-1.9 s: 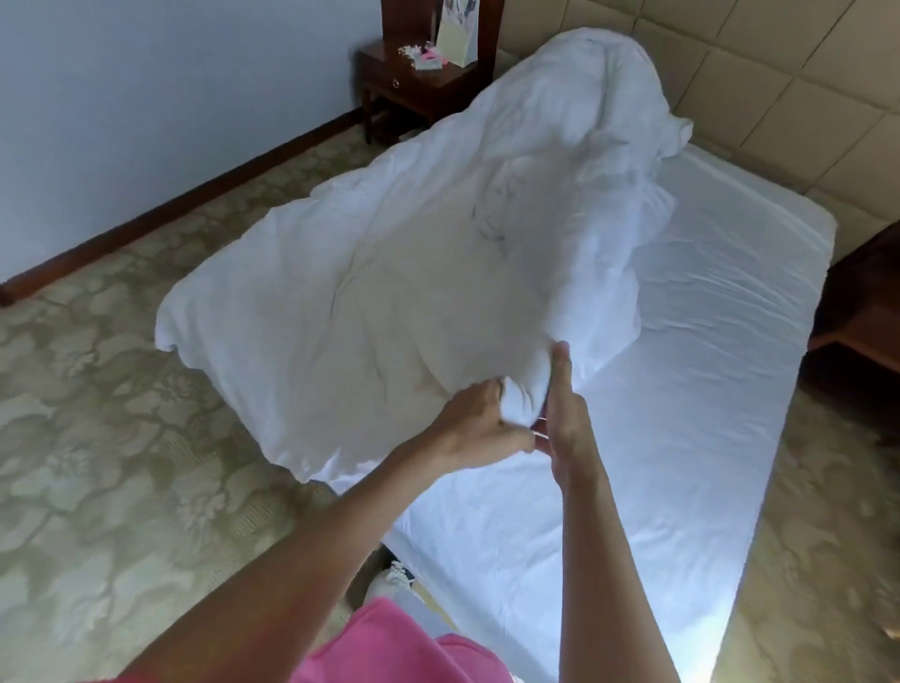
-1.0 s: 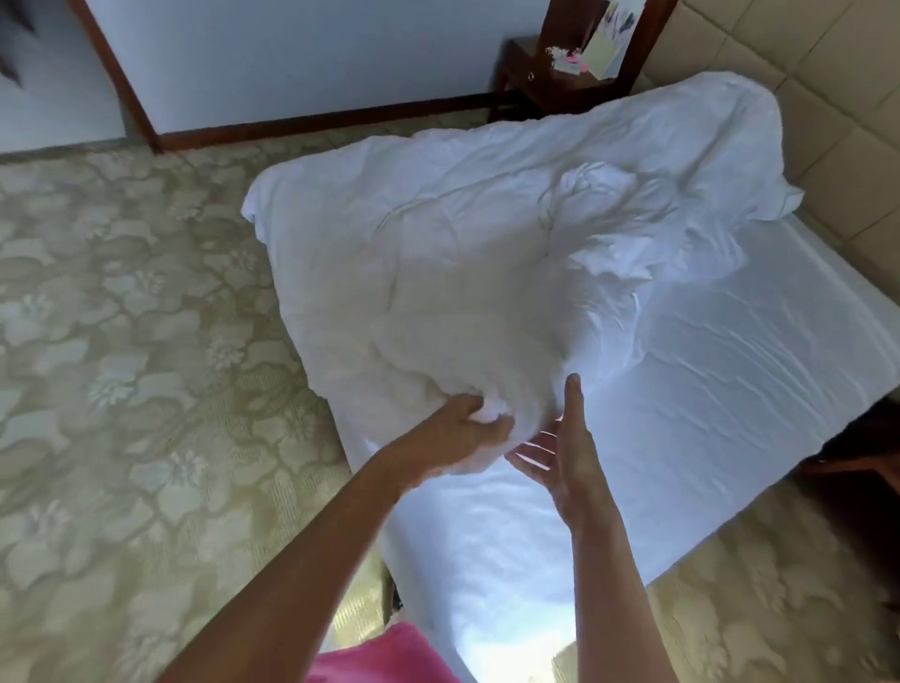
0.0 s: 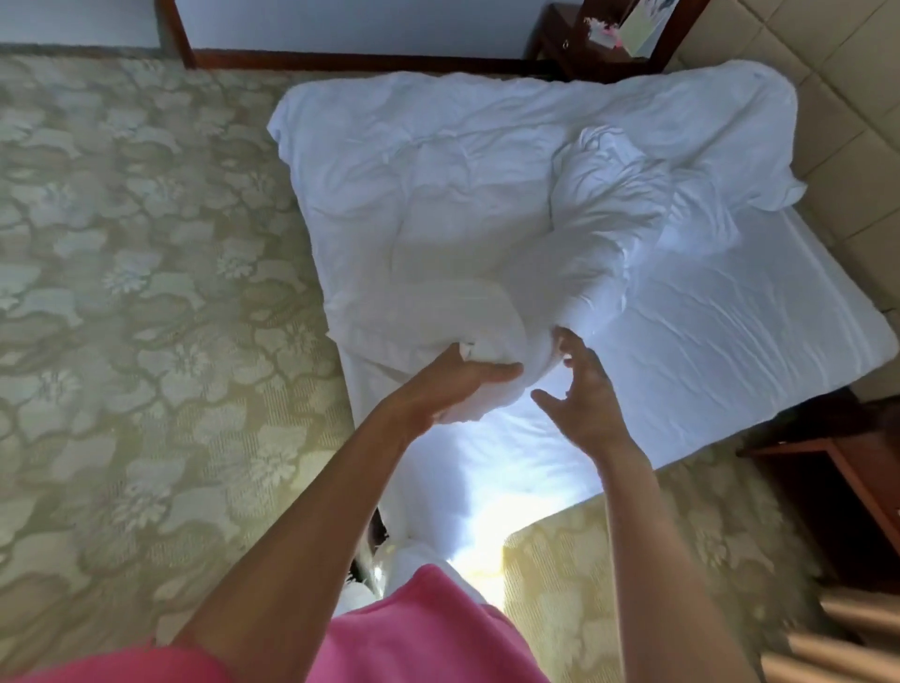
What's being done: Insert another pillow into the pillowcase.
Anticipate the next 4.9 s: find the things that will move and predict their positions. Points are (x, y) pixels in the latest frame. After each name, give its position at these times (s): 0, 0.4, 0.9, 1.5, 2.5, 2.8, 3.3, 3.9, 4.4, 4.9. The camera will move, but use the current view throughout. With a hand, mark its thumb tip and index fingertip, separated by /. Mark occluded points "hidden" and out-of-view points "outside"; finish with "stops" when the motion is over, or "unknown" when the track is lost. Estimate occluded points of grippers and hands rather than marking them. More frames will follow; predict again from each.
white duvet: (499, 204) (554, 219) (672, 241) (752, 330) (852, 413) (792, 346) (855, 370) outside outside outside
left hand: (529, 371)/(516, 356) (495, 404)/(493, 414) (558, 391)/(545, 387) (753, 637)/(679, 566) (791, 557)/(696, 509) (715, 529)/(646, 547) (740, 533)/(751, 577) outside outside outside
right hand: (534, 392)/(559, 334) (529, 373)/(548, 370) (618, 476)/(609, 442) (607, 491)/(573, 456) outside/(710, 644) (753, 643)/(724, 624) (781, 626)/(796, 608) (827, 648)/(840, 631) outside outside

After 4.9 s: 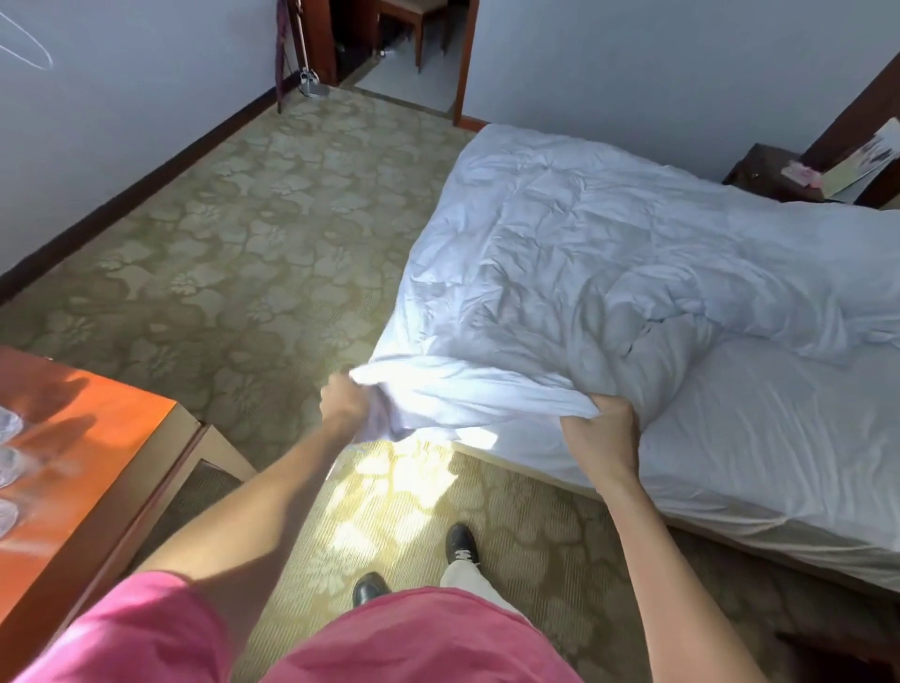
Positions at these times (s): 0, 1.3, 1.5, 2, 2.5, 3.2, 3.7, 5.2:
white duvet: (633, 260) (708, 303) (759, 308) (808, 304) (756, 251) (789, 241) (892, 277) outside
left hand: (358, 385)/(360, 383) (613, 419)/(561, 401) (655, 445)/(606, 439) (725, 441)/(720, 439) (704, 325)/(665, 342) (803, 316)/(793, 338) outside outside
right hand: (568, 418)/(565, 428) (527, 474)/(515, 447) (562, 507)/(557, 501) (737, 388)/(697, 415) (702, 378)/(696, 382) (799, 335)/(795, 341) outside outside

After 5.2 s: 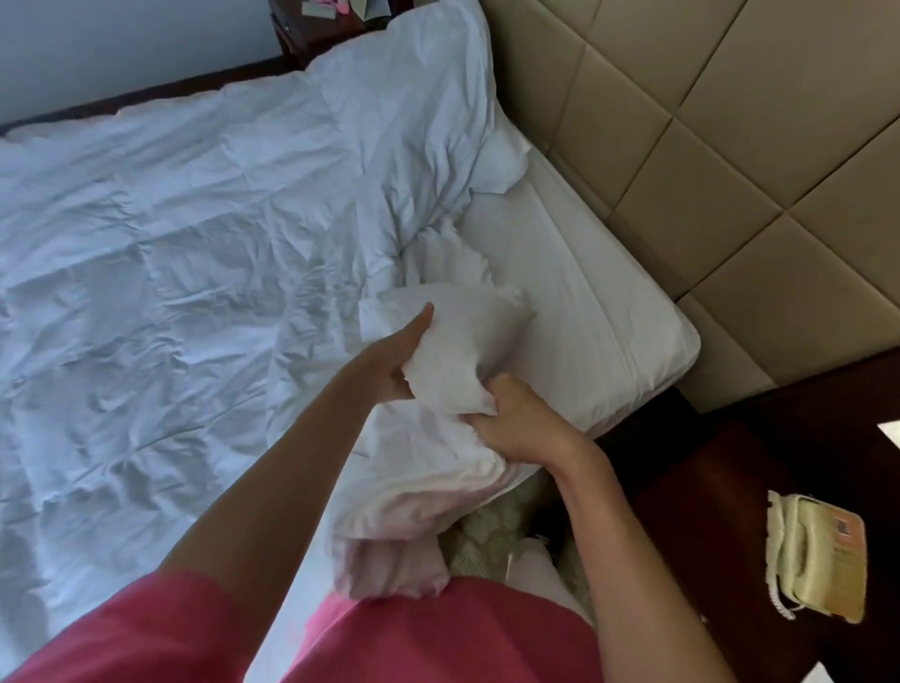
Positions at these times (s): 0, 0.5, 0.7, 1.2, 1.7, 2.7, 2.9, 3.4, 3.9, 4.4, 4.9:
white duvet: (239, 296) (422, 297) (473, 294) (655, 281) (735, 278) (676, 286) (669, 301) (541, 425) (543, 583) (632, 538) (543, 437)
left hand: (443, 313)/(442, 339) (741, 335)/(729, 353) (767, 353)/(727, 372) outside outside outside outside/(892, 348) (848, 467)/(853, 415) (818, 510)/(808, 456) (847, 419)/(862, 400) (668, 390)/(668, 423)
right hand: (460, 411)/(461, 423) (725, 270)/(640, 294) (695, 306)/(675, 317) outside outside outside outside (880, 410)/(876, 371) (892, 408)/(843, 423) outside/(896, 332) outside/(892, 234)

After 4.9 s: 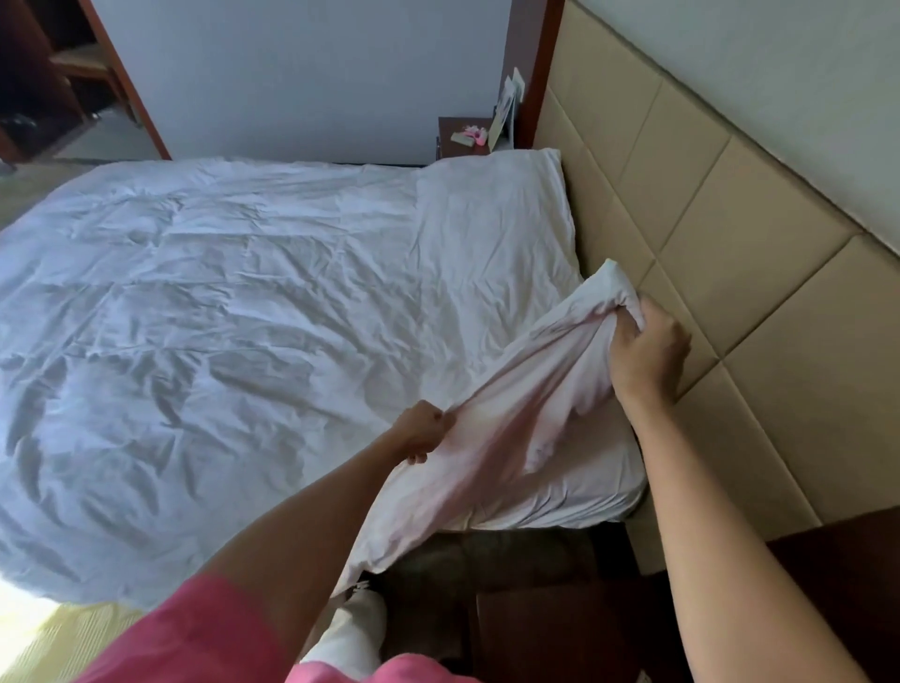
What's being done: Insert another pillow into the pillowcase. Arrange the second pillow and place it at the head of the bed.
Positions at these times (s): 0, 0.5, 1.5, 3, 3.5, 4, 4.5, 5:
white duvet: (274, 345) (280, 252) (393, 186) (288, 332) (288, 332) (288, 332) (238, 296) (220, 258)
left hand: (450, 410)/(437, 437) (404, 237)/(417, 253) (470, 129)/(477, 145) (311, 333)/(322, 339) (192, 441)/(206, 448) (198, 456)/(209, 463) (244, 421)/(252, 429) (130, 352)/(165, 358)
right hand: (631, 313)/(624, 326) (613, 258)/(605, 265) (624, 178)/(618, 187) (431, 322)/(427, 327) (334, 417)/(329, 420) (310, 411)/(313, 414) (287, 355)/(285, 370) (265, 275)/(260, 279)

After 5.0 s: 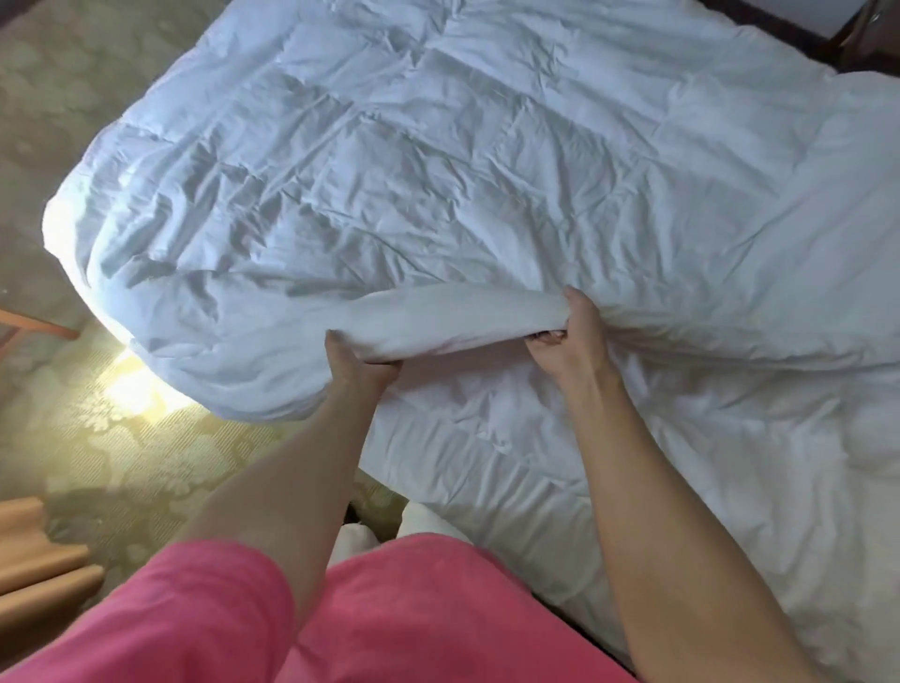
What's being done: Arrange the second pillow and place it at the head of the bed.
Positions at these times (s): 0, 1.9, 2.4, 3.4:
white duvet: (506, 225) (165, 5) (220, 6) outside
left hand: (343, 315)/(377, 325) (60, 92)/(36, 74) (114, 24)/(123, 60) outside
right hand: (555, 290)/(545, 294) outside/(83, 22) outside/(150, 11) outside

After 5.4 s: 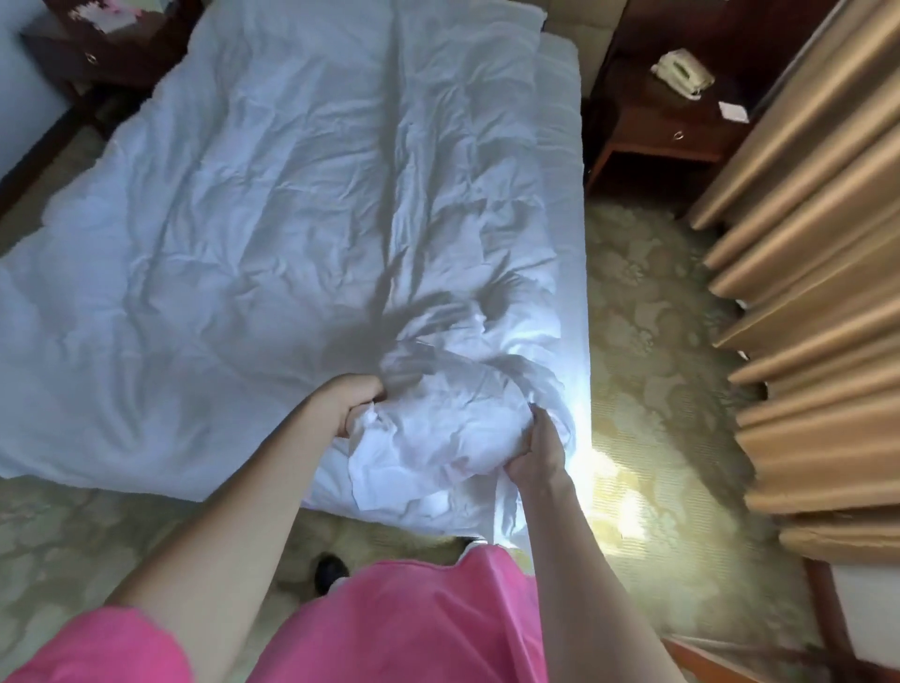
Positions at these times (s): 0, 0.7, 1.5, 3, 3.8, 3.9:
white duvet: (316, 246) (150, 259) (98, 272) (369, 240) stops
left hand: (388, 401)/(396, 414) (141, 357)/(183, 327) (77, 344)/(114, 286) outside outside outside
right hand: (525, 402)/(501, 392) (345, 432)/(345, 431) (281, 442)/(284, 447) (71, 366)/(34, 362) outside outside

